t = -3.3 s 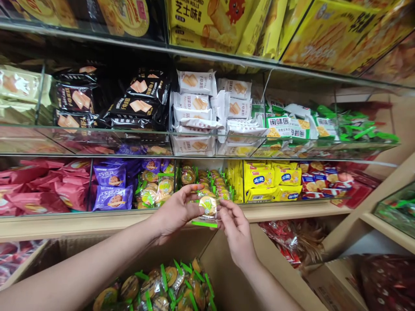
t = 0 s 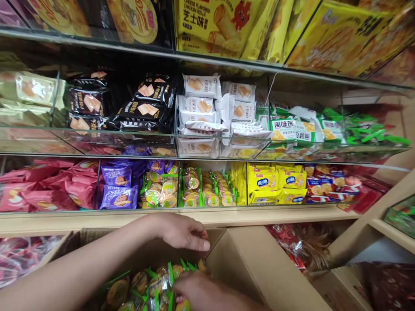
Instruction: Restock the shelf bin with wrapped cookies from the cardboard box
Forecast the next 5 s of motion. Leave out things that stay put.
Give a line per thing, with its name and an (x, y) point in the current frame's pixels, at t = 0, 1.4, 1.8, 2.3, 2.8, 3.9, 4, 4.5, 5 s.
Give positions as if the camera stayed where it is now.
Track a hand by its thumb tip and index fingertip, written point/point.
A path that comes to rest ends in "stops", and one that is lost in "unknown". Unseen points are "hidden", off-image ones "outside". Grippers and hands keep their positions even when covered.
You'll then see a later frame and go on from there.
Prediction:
green-edged wrapped cookie: hidden (209, 203) (214, 208) (216, 206) (207, 222) (208, 223) (209, 220) (219, 200) hidden
green-edged wrapped cookie: hidden (221, 242) (221, 243) (220, 236) (229, 235) (225, 261) (228, 255) (233, 225) hidden
left hand: (211, 250)/(209, 246) (207, 198)/(215, 190) (217, 204)/(211, 191) (219, 212)/(217, 198) (216, 228)/(220, 199) (214, 226)/(210, 218) (213, 227)/(210, 216) (208, 196)/(205, 180) (189, 179)/(190, 175)
right hand: outside (216, 225)/(215, 199) (213, 228)/(217, 205) (218, 220)/(214, 216) (226, 216)/(219, 214) (215, 233)/(215, 247) (215, 233)/(213, 237) (221, 203)/(220, 203) unknown

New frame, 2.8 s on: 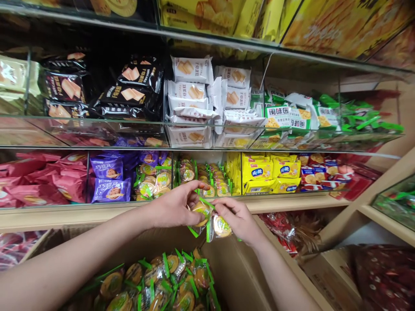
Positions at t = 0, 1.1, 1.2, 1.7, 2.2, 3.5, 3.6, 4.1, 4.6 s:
green-edged wrapped cookie: (200, 213) (201, 215) (203, 212) (212, 192) hidden hidden hidden hidden hidden
green-edged wrapped cookie: (221, 225) (217, 250) (221, 244) (226, 216) hidden (195, 191) (195, 191) (190, 184) (183, 188)
left hand: (208, 219)/(213, 191) (207, 217)/(204, 210) (206, 218)/(203, 208) (200, 188)/(198, 172) (181, 171)/(183, 168) (203, 199)/(201, 184) (204, 201)/(201, 186) (184, 173)/(183, 168) (178, 185)/(184, 183)
right hand: (218, 207)/(213, 205) (208, 224)/(208, 237) (208, 224)/(207, 228) (214, 195)/(213, 195) unknown

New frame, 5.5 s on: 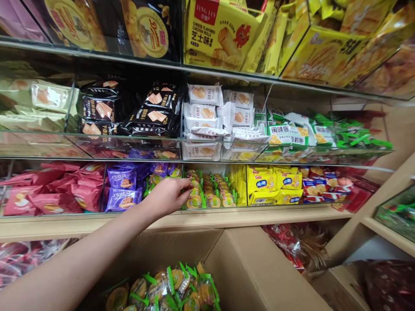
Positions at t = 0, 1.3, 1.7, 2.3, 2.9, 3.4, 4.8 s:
bunch of green-edged wrapped cookies: hidden (197, 308) (209, 263) (216, 243) (214, 225) (219, 231) (223, 216)
left hand: (191, 191)/(195, 191) (209, 214)/(209, 217) (215, 261)/(223, 237) (214, 209)/(211, 202) (211, 220)/(210, 206) (221, 242)/(219, 230) (221, 215)/(215, 202)

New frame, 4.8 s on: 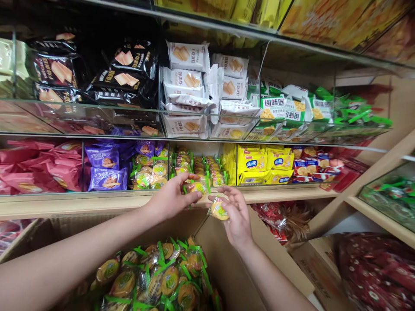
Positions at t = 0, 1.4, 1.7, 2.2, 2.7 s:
bunch of green-edged wrapped cookies: (206, 195) (198, 209) (200, 217) (212, 171) (201, 182)
left hand: (204, 194)/(200, 182) (207, 218)/(206, 195) (208, 213)/(205, 208) (209, 218)/(207, 216) (199, 293)/(210, 267)
right hand: (223, 201)/(225, 190) (199, 230)/(199, 203) (203, 230)/(202, 205) (211, 178)/(213, 166) (206, 184)/(202, 179)

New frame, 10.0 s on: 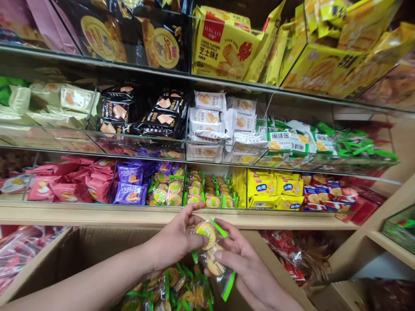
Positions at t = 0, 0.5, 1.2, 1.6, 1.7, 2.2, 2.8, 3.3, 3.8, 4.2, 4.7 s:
bunch of green-edged wrapped cookies: (209, 244) (211, 234) (218, 236) (218, 235) (219, 235) (218, 246) (210, 243) (209, 228) (217, 171) hidden hidden
left hand: (212, 236)/(205, 207) (213, 231)/(210, 215) (219, 237)/(219, 232) (219, 236)/(216, 221) (219, 235)/(214, 217) (222, 248)/(218, 236) (218, 245)/(215, 228) (217, 234)/(214, 211) (206, 235)/(211, 203) (205, 261)/(219, 226) (203, 271)/(218, 237)
right hand: (216, 248)/(213, 225) (216, 237)/(212, 243) (233, 249)/(238, 229) (230, 236)/(233, 222) (237, 233)/(241, 219) (227, 241)/(229, 237) (219, 266)/(215, 231) (212, 244)/(213, 217) (213, 172)/(217, 168) (208, 174)/(211, 171) (209, 178)/(211, 170)

